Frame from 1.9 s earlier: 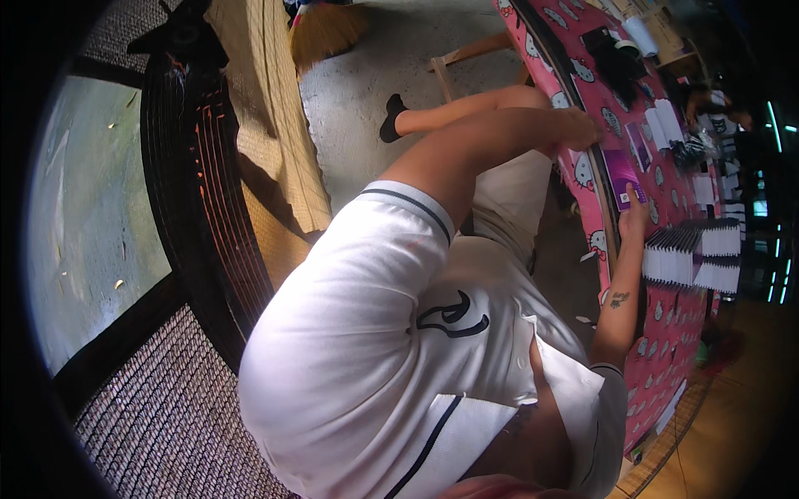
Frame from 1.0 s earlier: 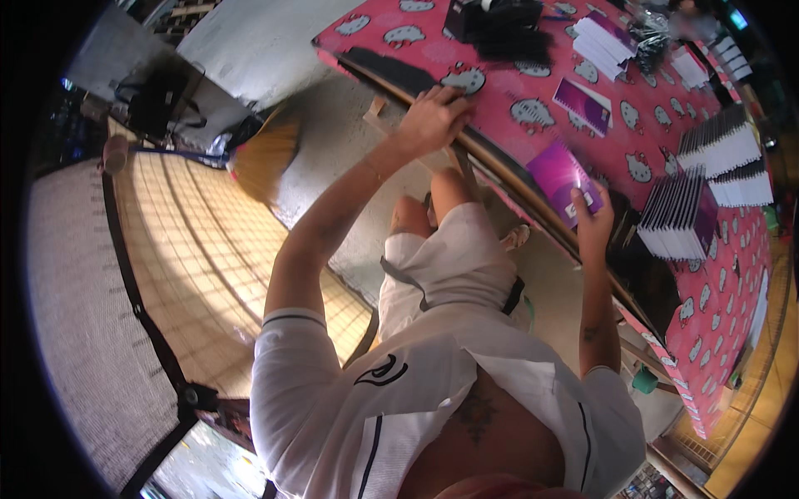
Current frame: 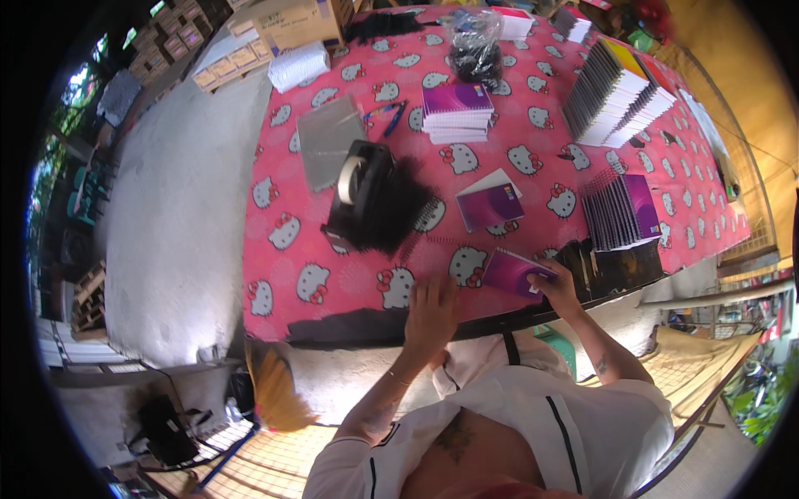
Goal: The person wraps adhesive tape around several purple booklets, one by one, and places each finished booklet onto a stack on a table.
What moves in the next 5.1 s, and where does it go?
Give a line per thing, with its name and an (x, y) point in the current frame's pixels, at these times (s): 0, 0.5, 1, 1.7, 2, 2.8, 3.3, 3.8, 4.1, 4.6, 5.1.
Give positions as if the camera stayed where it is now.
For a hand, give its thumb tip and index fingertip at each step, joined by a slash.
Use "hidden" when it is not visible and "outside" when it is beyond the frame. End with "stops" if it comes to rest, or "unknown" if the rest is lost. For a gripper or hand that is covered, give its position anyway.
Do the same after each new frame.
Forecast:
purple booklet: (517, 274) (512, 283) (519, 297) (512, 288) (503, 288) (527, 291) (538, 300) (655, 265) (656, 198) (651, 212) (651, 212)
purple booklet: (489, 205) (489, 205) (489, 205) (489, 205) (489, 205) (489, 205) (489, 205) (489, 205) (489, 205) (500, 210) (540, 265)
left hand: (457, 301)/(453, 279) (485, 280)/(480, 266) (509, 299)/(487, 273) (523, 311)/(501, 280) (527, 314)/(506, 280) (521, 290)/(519, 276) (523, 295)/(522, 286) (640, 262)/(643, 240) (649, 185)/(652, 167) (504, 232)/(485, 199) (520, 283)/(527, 254)
right hand: (530, 277)/(532, 267) (517, 282)/(514, 271) (525, 290)/(517, 278) (514, 291)/(505, 276) (510, 289)/(503, 272) (521, 292)/(511, 276) (545, 289)/(543, 284) (635, 278)/(652, 237) (656, 199)/(658, 173) (615, 289)/(618, 262) (552, 270)/(548, 252)

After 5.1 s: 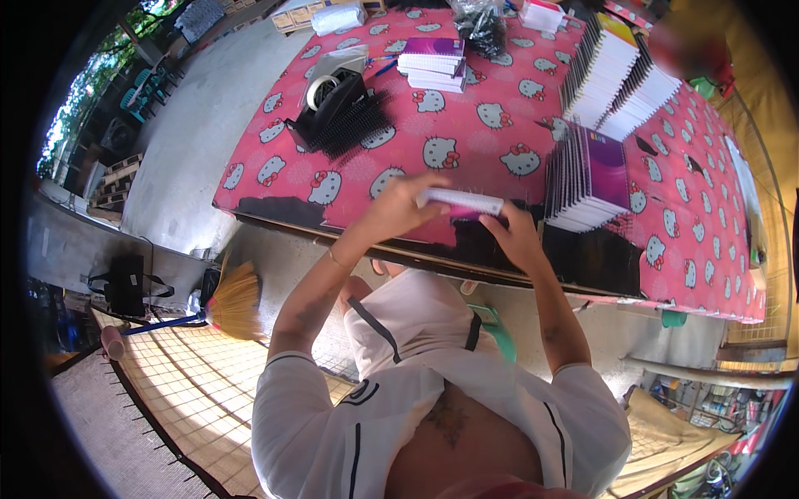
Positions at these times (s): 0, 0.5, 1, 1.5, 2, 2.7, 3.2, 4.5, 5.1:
purple booklet: (461, 202) (462, 204) (456, 199) (448, 205) (449, 208) (447, 227) (456, 222) (461, 214) (504, 188)
black spiral coil: hidden hidden (388, 133) (400, 189) (409, 193) (439, 210) (456, 213) (472, 204) (504, 184)
left hand: (436, 216)/(449, 186) (438, 197)/(436, 168) (390, 140)/(389, 133) (401, 196)/(401, 188) (420, 206)/(421, 178) (445, 227)/(422, 173) (454, 250)/(438, 200) (461, 210)/(457, 200) (477, 191)/(491, 178)
right hand: (481, 220)/(485, 202) (474, 210)/(479, 197) (471, 202)/(470, 188) (465, 211)/(459, 197) (469, 217)/(464, 205) (456, 222)/(452, 203) (452, 223)/(447, 207) (478, 215)/(477, 204) (518, 206)/(536, 189)

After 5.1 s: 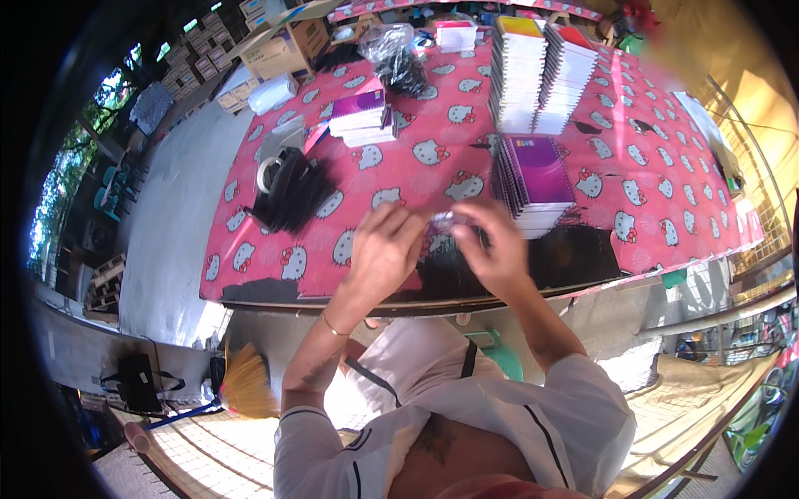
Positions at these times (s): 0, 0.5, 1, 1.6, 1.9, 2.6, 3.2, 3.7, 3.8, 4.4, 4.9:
purple booklet: (442, 223) (541, 165) (521, 149) stops
purple booklet: (358, 104) (358, 104) (358, 104) (358, 104) (358, 104) (376, 124) (364, 155) (374, 157) (380, 166) (398, 247) (396, 254)
stack of unbound purple booklets: (362, 119) (362, 119) (362, 119) (362, 119) (356, 120) (380, 140) (372, 174) (379, 176) stops
stack of spiral-bound purple booklets: (532, 186) (532, 186) (526, 184) (514, 170) stops
black spiral coil: (443, 218) (513, 165) (499, 153) stops
left hand: (419, 233)/(427, 218) (509, 182)/(524, 176) (487, 157)/(518, 165) (422, 153)/(427, 159) (337, 113)/(323, 121) (357, 135)/(353, 145) (382, 174)/(370, 149) (370, 184)/(378, 160) (363, 194)/(371, 170) (384, 260)/(383, 237) (322, 208)/(319, 196)
right hand: (461, 235)/(473, 214) (542, 206)/(563, 166) (554, 179)/(530, 175) (604, 155)/(578, 141) (413, 129)/(415, 120) (396, 126)/(396, 130) (376, 158)/(388, 127) (408, 151)/(428, 127) (410, 173)/(424, 137) (409, 248)/(415, 235) (409, 254)/(401, 240)

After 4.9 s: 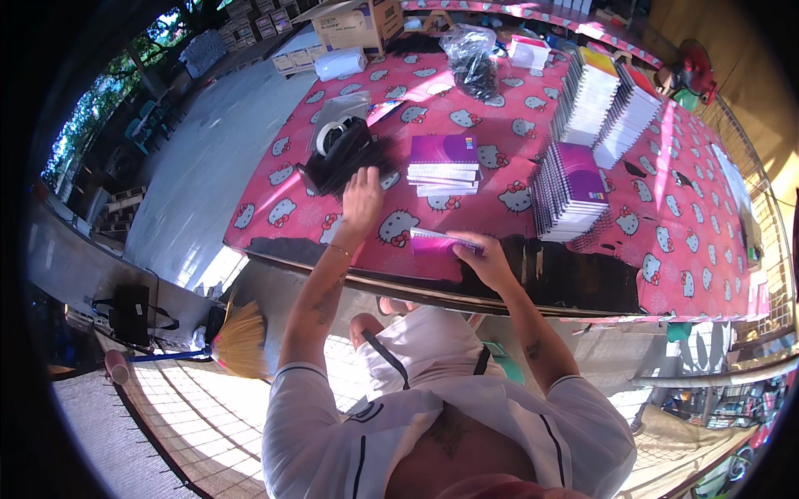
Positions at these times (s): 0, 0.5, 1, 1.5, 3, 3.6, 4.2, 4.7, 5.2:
purple booklet: (444, 243) (443, 247) (446, 248) (444, 247) (450, 254) (455, 260) (457, 255) stops
black spiral coil: (375, 170) (392, 229) (399, 231) (408, 234) (435, 246) (450, 254) (458, 248) (465, 252) (467, 241)
left hand: (376, 183)/(376, 171) (397, 233)/(397, 219) (400, 234)/(396, 229) (414, 246)/(414, 230) (433, 257)/(430, 240) (461, 271)/(446, 225) (451, 253)/(453, 234) (454, 257)/(455, 244) (456, 262)/(458, 246)
right hand: (456, 246)/(451, 231) (454, 251)/(449, 238) (456, 251)/(451, 239) (452, 256)/(445, 244) (447, 264)/(444, 254) (446, 261)/(441, 246) (443, 263)/(440, 248) (473, 253)/(471, 251) (469, 248)/(476, 245)

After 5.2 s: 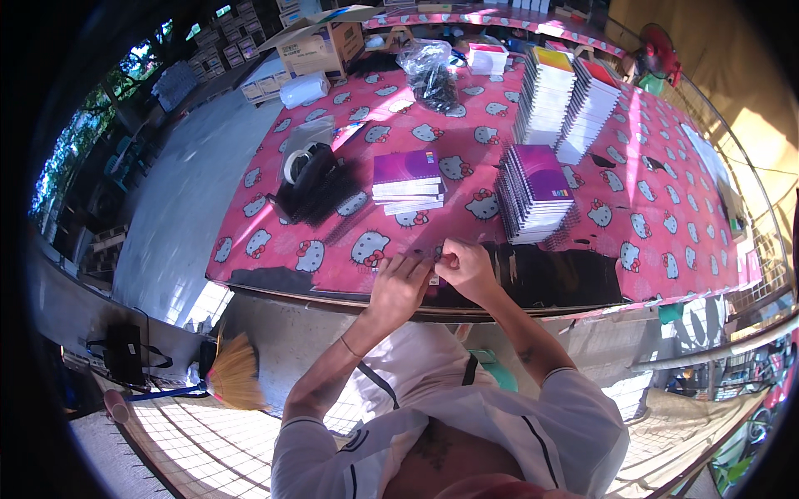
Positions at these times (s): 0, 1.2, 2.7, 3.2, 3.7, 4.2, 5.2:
purple booklet: (431, 268) (542, 172) stops
purple booklet: (406, 166) (406, 166) (408, 168) (405, 158) (412, 247) (415, 252) (414, 257)
black spiral coil: (436, 254) (523, 174) stops
black spiral coil: hidden hidden hidden hidden hidden (344, 208) (367, 246)
left hand: (428, 277)/(428, 261) (442, 174)/(444, 157) (408, 172)/(407, 167) (393, 163)/(396, 154) (407, 252)/(404, 227) (363, 213)/(361, 204) (370, 249)/(370, 239)
right hand: (440, 261)/(446, 257) (578, 179)/(590, 155) (431, 188)/(441, 166) (422, 159)/(433, 132) (426, 254)/(429, 237) (429, 254)/(423, 240) (430, 259)/(423, 247)

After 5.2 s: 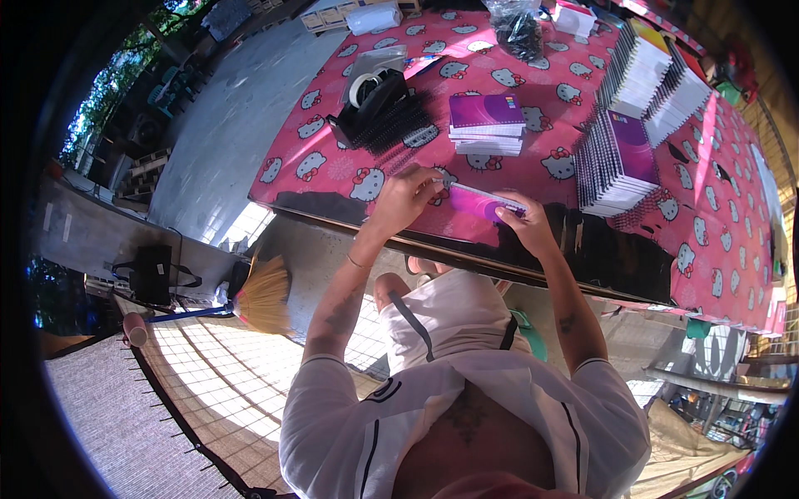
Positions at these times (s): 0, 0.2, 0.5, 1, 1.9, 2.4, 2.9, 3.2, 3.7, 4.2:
purple booklet: (484, 203) (485, 205) (486, 205) (482, 218) (472, 215) (485, 218) (500, 218) (492, 220) (498, 218) (634, 146)
black spiral coil: (434, 182) (439, 185) (453, 186) (465, 196) (474, 209) (489, 215) (512, 218) (499, 213) (500, 208) (604, 135)
left hand: (437, 186)/(440, 175) (444, 190)/(447, 175) (455, 197)/(453, 181) (464, 202)/(437, 158) (483, 263)/(466, 210) (493, 231)/(479, 180) (485, 217)/(490, 205) (488, 220)/(489, 206) (483, 218)/(492, 204) (601, 148)/(620, 148)
right hand: (498, 209)/(493, 195) (499, 210)/(493, 195) (498, 210)/(493, 195) (483, 220)/(478, 203) (479, 228)/(475, 214) (483, 231)/(472, 214) (502, 220)/(501, 207) (507, 215)/(505, 211) (511, 207)/(517, 203) (636, 183)/(651, 161)

